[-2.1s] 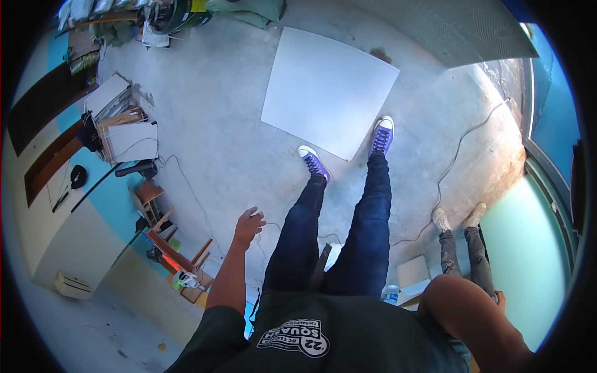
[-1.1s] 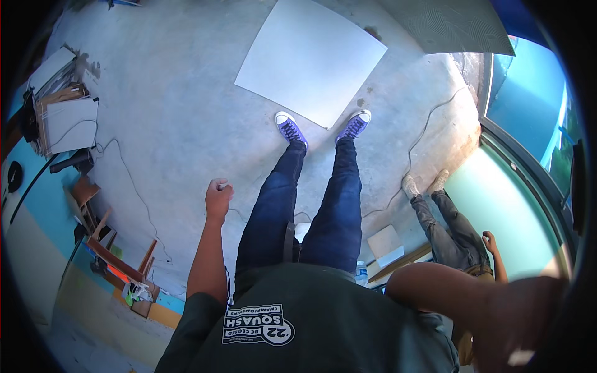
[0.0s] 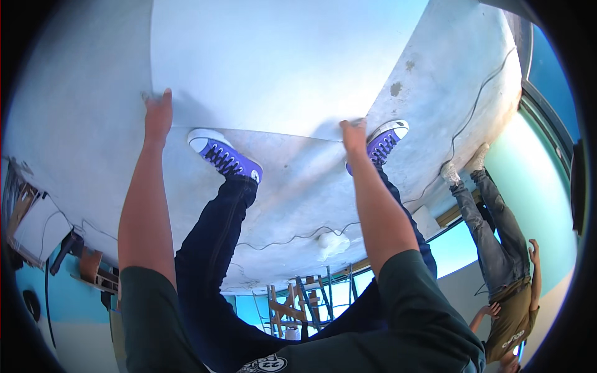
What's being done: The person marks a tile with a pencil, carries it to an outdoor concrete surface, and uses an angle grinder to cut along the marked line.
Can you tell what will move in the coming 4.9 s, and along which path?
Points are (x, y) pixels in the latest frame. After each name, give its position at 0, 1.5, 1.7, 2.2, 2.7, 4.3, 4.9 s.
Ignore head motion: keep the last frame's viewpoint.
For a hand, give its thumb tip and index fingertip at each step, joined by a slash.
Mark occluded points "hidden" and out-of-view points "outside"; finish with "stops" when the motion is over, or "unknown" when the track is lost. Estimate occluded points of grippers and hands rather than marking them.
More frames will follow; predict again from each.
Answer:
large square off-white tile: (280, 51) (525, 243) (519, 319) (550, 296) hidden hidden hidden
right hand: (339, 122)/(358, 118) (518, 232)/(498, 232) (493, 298)/(480, 297) (492, 323)/(485, 321) unknown

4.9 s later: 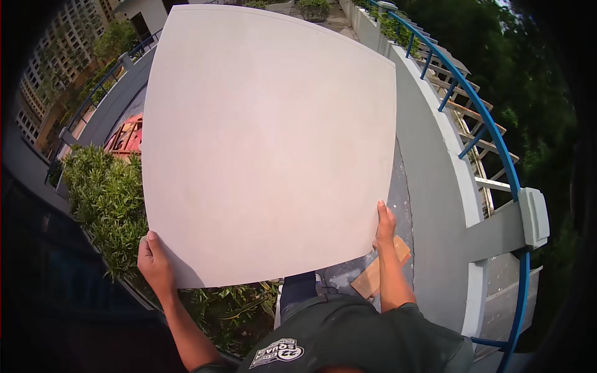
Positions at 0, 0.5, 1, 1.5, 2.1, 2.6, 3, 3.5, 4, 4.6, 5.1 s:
large square off-white tile: (271, 145) (298, 132) (312, 129) (305, 122) (304, 118) (300, 116) (296, 118) (292, 135) (295, 165) (299, 162) (296, 158)
left hand: (149, 234)/(161, 243) (247, 147)/(248, 157) (280, 136)/(279, 143) (277, 112)/(273, 116) (277, 103)/(272, 105) (276, 100)/(272, 102) (295, 102)/(293, 108) (295, 140)/(298, 142) (290, 174)/(291, 177) (294, 181)/(295, 184) (293, 180)/(295, 183)
right hand: (382, 203)/(375, 212) (356, 134)/(358, 140) (349, 120)/(354, 125) (338, 124)/(340, 128) (330, 119)/(332, 123) (325, 116)/(324, 121) (320, 115)/(320, 121) (320, 132)/(322, 137) (328, 143)/(330, 145) (325, 147)/(326, 150) (323, 144)/(324, 147)

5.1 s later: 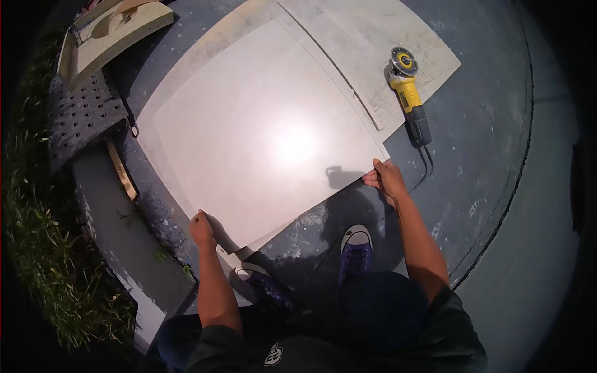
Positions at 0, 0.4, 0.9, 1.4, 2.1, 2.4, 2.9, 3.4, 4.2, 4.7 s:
large square off-white tile: (257, 132) (267, 126) (273, 126) (273, 126) (273, 126) (273, 126) (263, 125) (259, 120) stops
yellow angle grinder: (409, 95) (409, 95) (402, 92) (406, 104) (245, 181) (247, 191) (243, 197) (243, 196) (262, 192) (300, 184)
left hand: (200, 209)/(204, 215) (202, 212)/(202, 214) (199, 197)/(202, 203) (270, 192)/(268, 189) (286, 196)/(284, 195) (282, 207)/(276, 204) (272, 219)/(266, 213) (277, 218)/(269, 213) (293, 216)/(288, 211) (318, 225)/(319, 216)
right hand: (375, 159)/(371, 166) (376, 160)/(374, 169) (408, 117)/(416, 119) (400, 125)/(413, 119) (319, 185)/(314, 185) (336, 190)/(334, 199) (329, 189)/(325, 195) (323, 175)/(321, 182) (303, 181)/(298, 191) (317, 176)/(290, 187)

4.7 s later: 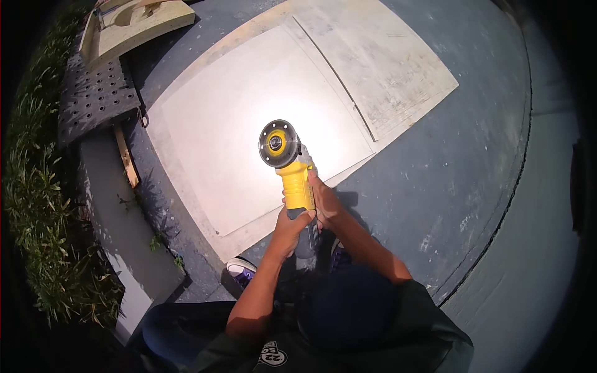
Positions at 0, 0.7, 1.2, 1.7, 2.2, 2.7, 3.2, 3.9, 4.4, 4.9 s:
yellow angle grinder: (296, 185) (294, 176) (297, 167) (313, 148) (317, 111) (368, 60) (287, 27) (273, 28) stops
left hand: (309, 212)/(310, 207) (310, 201)/(306, 190) (316, 192)/(298, 178) (299, 167)/(301, 160) (326, 119)/(318, 119) (284, 131)/(251, 103) (284, 129)/(250, 99) unknown
right hand: (311, 170)/(286, 180) (314, 172)/(294, 172) (298, 192)/(303, 180) (302, 176)/(316, 158) (315, 144)/(327, 126) (354, 76)/(364, 72) (284, 46)/(296, 34) (272, 41)/(285, 36) stops

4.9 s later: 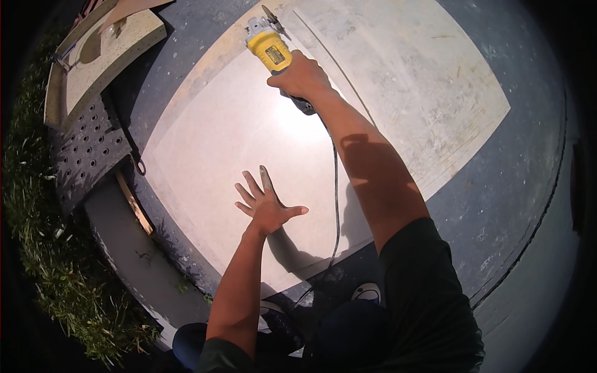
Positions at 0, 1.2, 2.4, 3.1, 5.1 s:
yellow angle grinder: (275, 57) (275, 56) (278, 60) (281, 62) (286, 70)
right hand: (275, 84)/(294, 66) (273, 84)/(293, 65) (275, 88)/(297, 69) (279, 91)/(299, 71) (287, 99)/(306, 80)

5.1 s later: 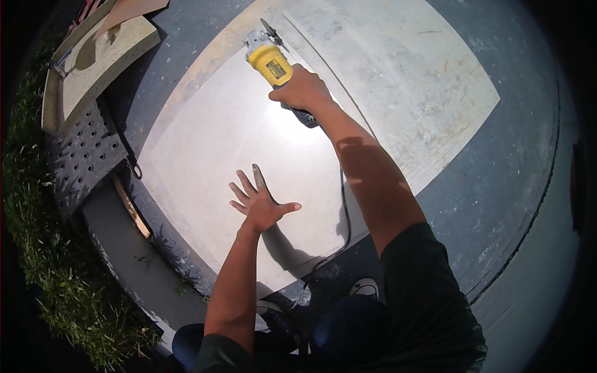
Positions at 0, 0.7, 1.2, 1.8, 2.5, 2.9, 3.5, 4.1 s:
yellow angle grinder: (275, 70) (284, 78) (291, 84) (296, 88) (295, 88) (280, 73) (278, 68) (284, 75)
right hand: (277, 98)/(295, 79) (287, 107)/(303, 89) (294, 115)/(310, 95) (299, 119)/(314, 100) (297, 119)/(313, 100) (281, 102)/(298, 84) (278, 96)/(295, 80) (284, 105)/(301, 88)

